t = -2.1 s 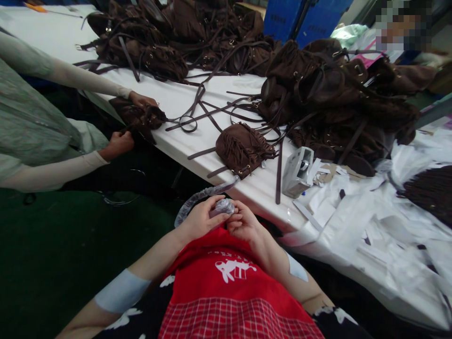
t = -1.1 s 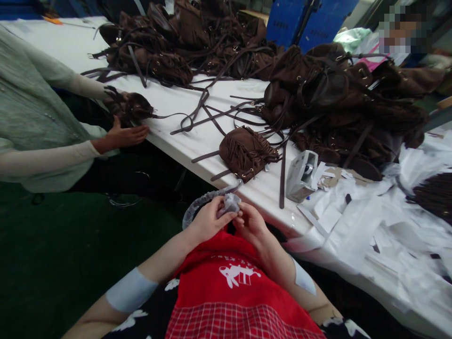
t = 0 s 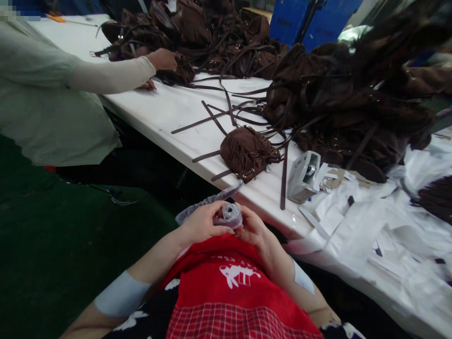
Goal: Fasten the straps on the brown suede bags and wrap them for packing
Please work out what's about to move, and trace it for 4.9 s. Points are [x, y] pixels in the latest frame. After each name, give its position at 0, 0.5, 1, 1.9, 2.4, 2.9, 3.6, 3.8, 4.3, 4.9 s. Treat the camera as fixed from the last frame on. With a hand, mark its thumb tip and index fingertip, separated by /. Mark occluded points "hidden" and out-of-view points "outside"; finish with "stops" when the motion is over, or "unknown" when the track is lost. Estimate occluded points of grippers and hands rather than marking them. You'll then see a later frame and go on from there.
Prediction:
plastic-wrapped bag strap: [230, 216] [224, 207] [228, 219] [227, 215] [227, 222] [221, 213] [238, 204] [239, 204] [234, 202] [240, 204]
left hand: [233, 231]/[233, 208] [234, 217]/[223, 209] [233, 232]/[231, 211] [234, 225]/[232, 210] [228, 219]/[229, 226] unknown
right hand: [233, 205]/[229, 211] [233, 209]/[231, 214] [231, 209]/[228, 212] [233, 207]/[228, 215] [224, 237]/[220, 213] [227, 218]/[232, 201] [244, 202]/[244, 209] [249, 201]/[249, 206] [247, 201]/[244, 212] [250, 205]/[248, 213]

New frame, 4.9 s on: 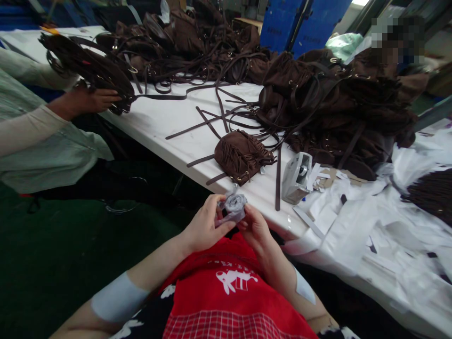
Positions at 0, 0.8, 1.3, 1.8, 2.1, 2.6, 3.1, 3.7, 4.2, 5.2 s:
plastic-wrapped bag strap: [234, 206] [227, 212] [236, 203] [230, 206] [227, 222] [243, 199] [239, 205] [241, 230] [244, 240] [244, 221]
left hand: [232, 218]/[229, 203] [226, 196]/[226, 212] [236, 217]/[236, 200] [228, 209]/[223, 211] [225, 220]/[224, 220] [241, 207]/[237, 197] [228, 211]/[235, 203] [234, 213]/[242, 230] [247, 232]/[249, 230] unknown
right hand: [244, 206]/[242, 215] [222, 223]/[224, 221] [252, 197]/[248, 211] [246, 198]/[243, 216] [231, 228]/[226, 215] [250, 203]/[242, 201] [251, 206]/[243, 213] [252, 224]/[243, 229] unknown

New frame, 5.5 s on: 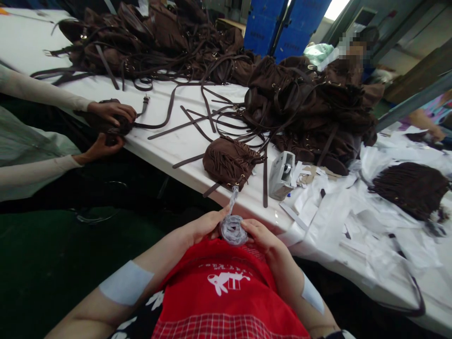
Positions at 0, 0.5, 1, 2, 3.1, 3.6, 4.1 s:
plastic-wrapped bag strap: [234, 230] [236, 214] [248, 213] [236, 177] [246, 186] stops
white paper strip: hidden hidden hidden [290, 208] [246, 200] [252, 193] [250, 190]
left hand: [234, 208]/[228, 230] [236, 209]/[238, 225] [238, 219]/[247, 210] [238, 176]/[235, 175] [241, 190]/[243, 186] [245, 193]/[248, 180] [243, 191]/[247, 178]
right hand: [242, 221]/[241, 236] [243, 220]/[237, 221] [254, 205]/[252, 212] [295, 218]/[292, 210] [250, 199]/[244, 202] [250, 196]/[246, 205] [245, 193]/[241, 197]

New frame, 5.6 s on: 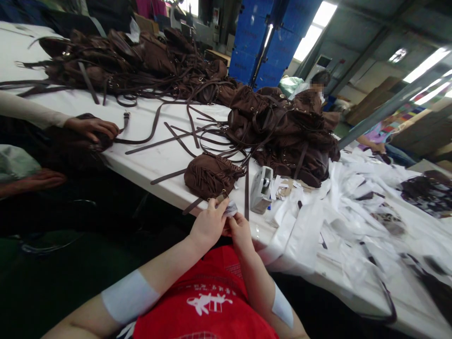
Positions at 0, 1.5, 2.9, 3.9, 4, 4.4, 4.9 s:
plastic-wrapped bag strap: [230, 209] [234, 201] [230, 200] [224, 207] [224, 208] [226, 212] [228, 208]
white paper strip: [232, 208] [233, 198] [233, 199] [231, 207] [231, 208] [230, 211] [230, 206]
left hand: [224, 213]/[228, 200] [228, 204]/[231, 194] [225, 204]/[228, 198] [231, 214]/[232, 208] [229, 215]/[231, 210] [232, 216]/[231, 214] [231, 205]/[234, 206]
right hand: [226, 216]/[225, 215] [238, 200]/[231, 209] [233, 217]/[227, 211] [230, 208]/[231, 207] [231, 208]/[230, 207] [234, 209]/[229, 210] [237, 212]/[227, 202]

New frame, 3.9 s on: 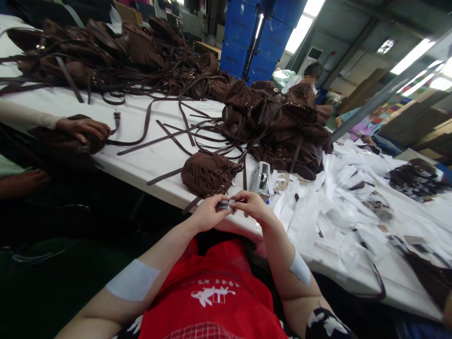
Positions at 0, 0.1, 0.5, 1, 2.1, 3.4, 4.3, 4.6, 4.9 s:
plastic-wrapped bag strap: [224, 204] [223, 206] [225, 211] [232, 206] [246, 203] [240, 203] [241, 199] [245, 204] [242, 210]
white paper strip: [231, 204] [230, 206] [228, 210] [235, 204] [252, 202] [245, 202] [244, 203] [248, 208] [244, 215]
left hand: [231, 211]/[232, 205] [230, 212]/[231, 207] [232, 213]/[232, 211] [231, 202]/[234, 202] [234, 207]/[232, 203] [232, 207]/[232, 203] [230, 207]/[230, 203] [232, 213]/[234, 207] [227, 222]/[231, 213]
right hand: [230, 205]/[231, 204] [231, 205]/[230, 204] [234, 206]/[229, 207] [237, 208]/[227, 199] [268, 192]/[266, 195] [236, 207]/[237, 214] [231, 211]/[230, 215] [232, 213]/[229, 215] [230, 220]/[228, 220]

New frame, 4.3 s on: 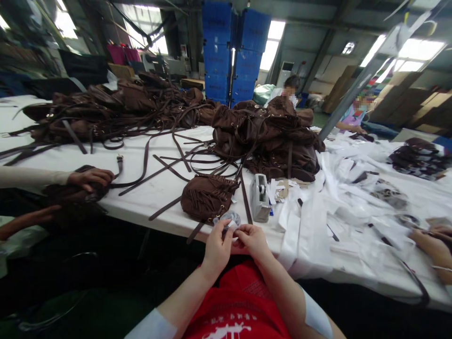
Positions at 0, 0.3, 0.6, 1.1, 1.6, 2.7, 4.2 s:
plastic-wrapped bag strap: [230, 221] [237, 225] [238, 230] [257, 229] [242, 220] [207, 219] [207, 219]
brown fringed suede bag: [208, 197] [208, 197] [208, 197] [208, 197] [206, 194] [197, 190] [224, 194]
white paper strip: [232, 226] [238, 230] [239, 236] [258, 236] [250, 223] [206, 222] [206, 222]
left hand: [231, 227]/[231, 222] [234, 233]/[235, 226] [231, 244]/[234, 233] [237, 235]/[244, 229] [222, 211]/[215, 195] [193, 212]/[193, 199] [228, 246]/[229, 240]
right hand: [233, 231]/[233, 235] [236, 233]/[233, 235] [235, 240]/[233, 241] [242, 227]/[245, 221] [240, 224]/[242, 215] [239, 174]/[238, 173] [284, 225]/[282, 221]

